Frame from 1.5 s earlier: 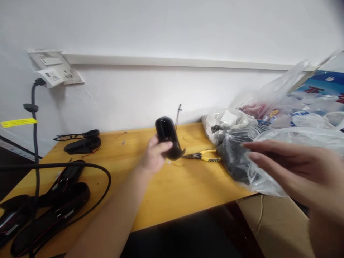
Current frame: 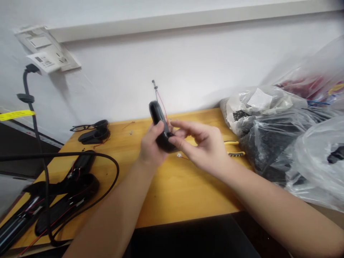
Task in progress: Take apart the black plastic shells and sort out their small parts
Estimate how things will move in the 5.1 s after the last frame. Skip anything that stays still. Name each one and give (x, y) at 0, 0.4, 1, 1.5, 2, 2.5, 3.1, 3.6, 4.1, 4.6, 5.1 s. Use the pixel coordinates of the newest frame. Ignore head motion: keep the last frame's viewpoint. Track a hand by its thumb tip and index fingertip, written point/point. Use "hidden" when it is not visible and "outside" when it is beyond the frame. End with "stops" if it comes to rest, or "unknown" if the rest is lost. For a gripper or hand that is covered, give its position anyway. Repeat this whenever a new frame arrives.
black plastic shell with red wires: (162, 129) (161, 126) (161, 124) (161, 125) (167, 129) (166, 128) (166, 127) (163, 127) (167, 131) (169, 133) (171, 134)
left hand: (164, 121)/(167, 124) (167, 119)/(166, 126) (170, 121)/(167, 123) (170, 122)/(168, 123) (172, 125)/(173, 127) (171, 122)/(172, 127) (173, 121)/(172, 128) (169, 119)/(168, 129) (170, 121)/(172, 130) (173, 122)/(177, 132) (178, 122)/(186, 124)
right hand: (170, 140)/(166, 127) (171, 135)/(173, 136) (172, 137)/(174, 140) (174, 135)/(174, 138) (170, 145)/(175, 145) (172, 137)/(176, 145) (175, 133)/(179, 145) (173, 140)/(169, 135) (166, 149)/(172, 137) (173, 139)/(178, 142) (175, 136)/(178, 138)

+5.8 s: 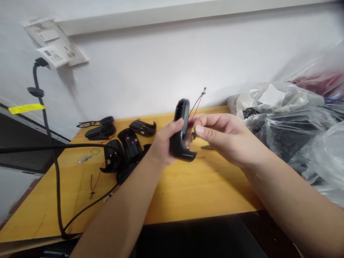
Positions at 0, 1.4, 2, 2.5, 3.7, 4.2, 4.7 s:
black plastic shell with red wires: (181, 131) (183, 130) (184, 134) (183, 132) (181, 127) (180, 141) (191, 167)
left hand: (187, 118)/(193, 123) (190, 120)/(189, 130) (191, 122)/(189, 135) (186, 119)/(185, 132) (180, 114)/(182, 130) (180, 114)/(182, 117) (202, 135)/(202, 142)
right hand: (192, 128)/(197, 139) (183, 137)/(192, 136) (182, 138)/(193, 145) (187, 133)/(197, 149) (185, 145)/(193, 143) (182, 149)/(188, 151) (199, 121)/(197, 120)

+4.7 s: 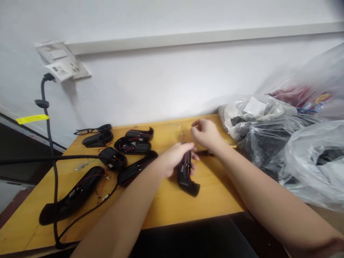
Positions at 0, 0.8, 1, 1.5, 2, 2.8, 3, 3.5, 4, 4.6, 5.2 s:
black plastic shell with red wires: (185, 172) (178, 162) (178, 160) (184, 157) (185, 152) (188, 156) (193, 160) (195, 162) (194, 161) (198, 163) (196, 166)
left hand: (195, 142)/(195, 148) (169, 127)/(190, 138) (170, 127)/(188, 137) (186, 133)/(184, 141) unknown
right hand: (192, 129)/(191, 127) (175, 125)/(178, 127) (179, 123)/(179, 127) (197, 122)/(198, 120) (187, 135)/(183, 137) (186, 139)/(190, 140) (187, 142)/(191, 142) (189, 143)/(194, 142) (192, 141)/(194, 142) stops

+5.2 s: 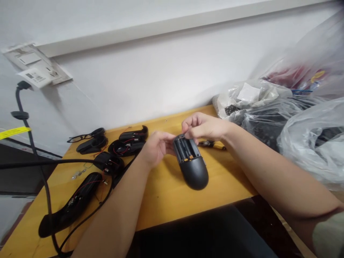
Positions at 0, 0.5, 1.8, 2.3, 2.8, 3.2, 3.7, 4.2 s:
black plastic shell with red wires: (191, 162) (189, 144) hidden hidden hidden hidden hidden hidden
black plastic shell with red wires: (124, 171) (124, 171) (124, 171) (124, 171) (124, 171) (137, 170) (158, 175) (177, 134)
left hand: (174, 135)/(181, 144) (174, 130)/(174, 132) (175, 130)/(184, 137) (184, 137)/(190, 146) (175, 156)/(168, 145) (140, 182)/(133, 171) (155, 166)/(149, 154) (171, 111)/(180, 118)
right hand: (187, 139)/(188, 137) (176, 127)/(177, 120) unknown

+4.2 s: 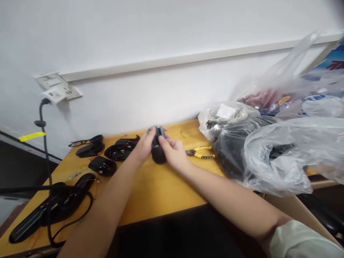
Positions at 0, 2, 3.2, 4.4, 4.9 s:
black plastic shell with red wires: (159, 145) (147, 157) (149, 155) (140, 147) (141, 148)
left hand: (155, 127)/(165, 131) (143, 129)/(150, 147) (137, 141)/(149, 150) unknown
right hand: (158, 136)/(160, 151) (263, 157)/(263, 157) (183, 172)/(188, 171) (153, 148)/(152, 155) (152, 149)/(149, 155)

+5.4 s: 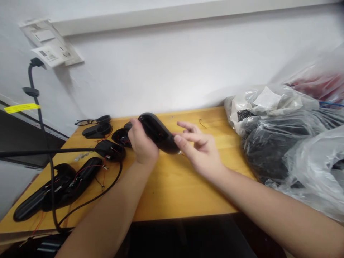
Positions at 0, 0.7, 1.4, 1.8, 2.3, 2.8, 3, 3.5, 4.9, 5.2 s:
black plastic shell with red wires: (159, 133) (164, 135) (168, 137) (169, 139) (171, 141) (179, 147) (180, 147) (184, 140) (185, 134) (185, 134)
left hand: (127, 114)/(147, 128) (138, 110)/(148, 127) (147, 110)/(153, 130) (152, 111)/(155, 130) (160, 113)/(163, 127) (184, 129)/(186, 127) (184, 139)/(190, 127) (185, 135)/(187, 119) unknown
right hand: (173, 138)/(170, 142) (183, 144)/(187, 148) (180, 138)/(182, 148) (178, 147)/(183, 151) (175, 147)/(182, 149) (179, 140)/(183, 142) (181, 140)/(183, 141) (185, 136)/(184, 139) (186, 141)/(188, 145) (186, 141)/(189, 147)

